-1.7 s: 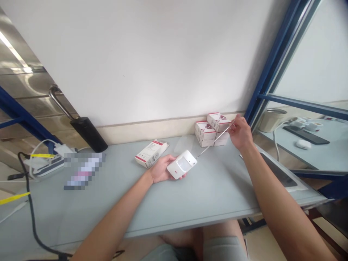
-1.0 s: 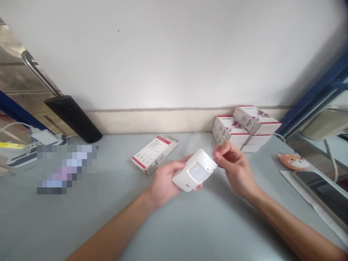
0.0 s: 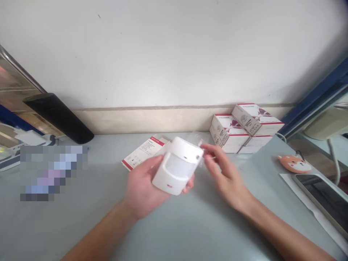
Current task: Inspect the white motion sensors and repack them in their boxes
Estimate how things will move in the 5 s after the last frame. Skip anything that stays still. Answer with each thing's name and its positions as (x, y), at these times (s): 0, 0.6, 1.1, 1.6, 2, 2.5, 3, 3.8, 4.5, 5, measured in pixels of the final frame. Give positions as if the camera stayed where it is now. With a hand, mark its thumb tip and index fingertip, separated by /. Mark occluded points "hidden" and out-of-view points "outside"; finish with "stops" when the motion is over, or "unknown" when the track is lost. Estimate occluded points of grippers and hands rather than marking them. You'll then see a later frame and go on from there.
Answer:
white motion sensor: (178, 166) (162, 152) (180, 169) (185, 177) (186, 174) (198, 162) (194, 160) (188, 166) (175, 153) (174, 153)
clear plastic bag: (192, 138) (214, 133) (219, 137) (215, 144) (208, 144) (203, 145) (192, 150) (189, 162) (177, 155) (178, 156)
left hand: (165, 155)/(187, 164) (155, 147)/(166, 144) (172, 158)/(182, 160) (177, 160)/(194, 152) (177, 159)/(195, 162) (180, 170)/(178, 146) (190, 172)/(188, 156) (194, 178)/(189, 159) (167, 147)/(172, 140) (171, 149)/(173, 139)
right hand: (205, 159)/(199, 148) (228, 141)/(229, 143) (243, 135)/(244, 134) (235, 137)/(233, 140) (240, 132)/(212, 144) (194, 169)/(193, 156) (196, 175)/(190, 166) (190, 184)/(186, 172) (199, 163)/(198, 165) (198, 163)/(195, 151)

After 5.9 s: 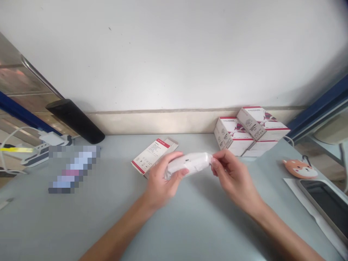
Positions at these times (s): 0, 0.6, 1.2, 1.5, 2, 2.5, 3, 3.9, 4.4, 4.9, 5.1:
white motion sensor: (188, 164) (193, 157) (183, 175) (188, 170) (206, 152) (210, 151) (200, 153) (194, 165) (194, 168) hidden hidden
clear plastic bag: (190, 164) (193, 157) (183, 172) (188, 168) (206, 151) (211, 150) (202, 149) (195, 164) (195, 166) hidden hidden
red and white detector box: (152, 156) (152, 156) (152, 156) (152, 156) (168, 156) (189, 175) (187, 180) (189, 175) (194, 174) (194, 182) (196, 191)
left hand: (186, 171)/(184, 155) (175, 173)/(190, 165) (179, 154)/(184, 162) (182, 155)/(187, 158) (175, 160)/(170, 138) (187, 174)/(199, 165) (187, 179)/(187, 165) (193, 184)/(182, 162) (197, 188)/(191, 174) (189, 179)/(181, 162) (191, 181)/(186, 172)
right hand: (213, 160)/(214, 166) (211, 157)/(211, 168) (191, 199)/(189, 162) (190, 197)/(192, 154) (204, 167)/(213, 136) (204, 168)/(220, 139) (209, 175)/(213, 148) (209, 179)/(204, 173) (213, 175)/(226, 164) (212, 170)/(209, 170) (213, 165)/(213, 166)

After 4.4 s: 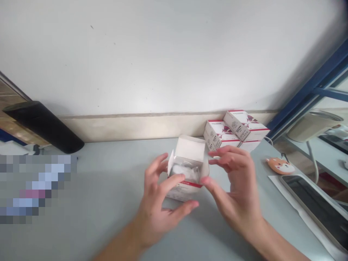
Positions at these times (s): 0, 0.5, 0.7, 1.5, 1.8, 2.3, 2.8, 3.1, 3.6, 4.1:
red and white detector box: (185, 179) (185, 186) (188, 195) (196, 186) (193, 184) (177, 169) (152, 144) stops
red and white detector box: (220, 133) (220, 133) (220, 133) (220, 133) (220, 133) (220, 133) (220, 133) (220, 133) (215, 134) (175, 167)
left hand: (188, 194)/(182, 180) (180, 186)/(171, 167) (183, 188)/(177, 178) (193, 201)/(187, 178) (189, 200)/(190, 192) (157, 162)/(154, 153) (148, 161)/(153, 156) (145, 160)/(147, 149) (172, 171)/(175, 174) (187, 172)/(180, 156)
right hand: (205, 178)/(217, 166) (204, 173)/(200, 173) (204, 168)/(204, 169) (209, 188)/(205, 186) (211, 200)/(200, 195) (187, 192)/(186, 170) (159, 161)/(153, 156) (160, 160)/(152, 154) (217, 147)/(213, 134) (194, 178)/(193, 152)

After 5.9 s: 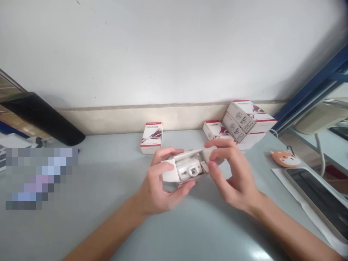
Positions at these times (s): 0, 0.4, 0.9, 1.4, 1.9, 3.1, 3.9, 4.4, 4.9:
red and white detector box: (186, 168) (184, 168) (182, 163) (181, 162) (181, 163) (180, 160) (178, 168) (183, 169) (186, 164)
small white mounting bracket: (192, 170) (198, 167) (197, 155) (197, 154) (197, 154) (221, 133) (218, 130) stops
right hand: (211, 167)/(207, 163) (207, 166)/(201, 162) (224, 136)/(225, 137) (225, 142)/(219, 136) (208, 162)/(198, 152) (231, 135)/(225, 128) (205, 154)/(204, 153) (205, 151)/(204, 153) (265, 131)/(251, 132)

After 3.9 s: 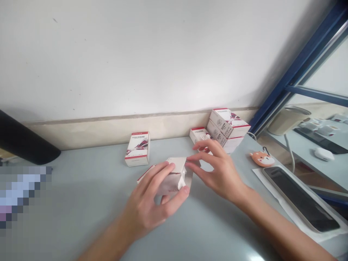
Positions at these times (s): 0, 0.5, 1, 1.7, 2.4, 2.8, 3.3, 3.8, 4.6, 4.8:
red and white detector box: (166, 179) (173, 182) (176, 180) (175, 160) (168, 158) stops
white motion sensor: hidden hidden (206, 160) (234, 154) (178, 194) (166, 191) (169, 197) (178, 207) (170, 207) (172, 210)
clear plastic bag: hidden hidden (208, 155) (232, 154) (183, 186) (187, 125) (172, 151) stops
left hand: (164, 187)/(185, 188) (171, 188)/(185, 191) (176, 187)/(188, 177) (176, 151)/(178, 143) (160, 178)/(183, 189) (155, 187)/(176, 180) (158, 187)/(175, 184) (166, 197)/(179, 199) (160, 196)/(179, 204) (160, 198)/(179, 201)
right hand: (190, 163)/(189, 162) (190, 160)/(189, 162) (236, 139)/(226, 140) (270, 122)/(256, 132) (210, 158)/(210, 164) (203, 104)/(205, 112) (183, 159)/(177, 170) (236, 125)/(224, 136) unknown

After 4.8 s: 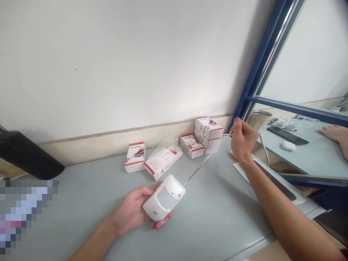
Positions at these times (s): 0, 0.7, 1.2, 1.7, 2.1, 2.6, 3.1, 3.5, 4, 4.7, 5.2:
white motion sensor: (164, 198) (163, 195) (162, 197) (159, 190) (150, 179) (143, 175) (151, 177) (151, 179) (153, 178) (176, 190) (174, 186)
clear plastic bag: (164, 154) (164, 154) (164, 154) (164, 154) (164, 154) (166, 153) (163, 150) (160, 151) (160, 155) (178, 169) (176, 170)
left hand: (155, 191)/(171, 193) (157, 187)/(168, 200) (156, 188)/(170, 190) (152, 182)/(166, 185) (140, 176)/(156, 177) (133, 175)/(149, 172) (142, 174)/(154, 164) (143, 174)/(149, 161) (144, 175)/(151, 168) (167, 195)/(167, 180) (170, 195)/(169, 179)
right hand: (238, 119)/(233, 135) (223, 122)/(219, 128) (225, 127)/(220, 136) (179, 174)/(172, 171) (176, 166)/(170, 158) (167, 159)/(166, 160) (165, 164)/(162, 162) (164, 167)/(159, 167) (169, 172)/(169, 173) (180, 183)/(180, 175) (177, 199)/(170, 176)

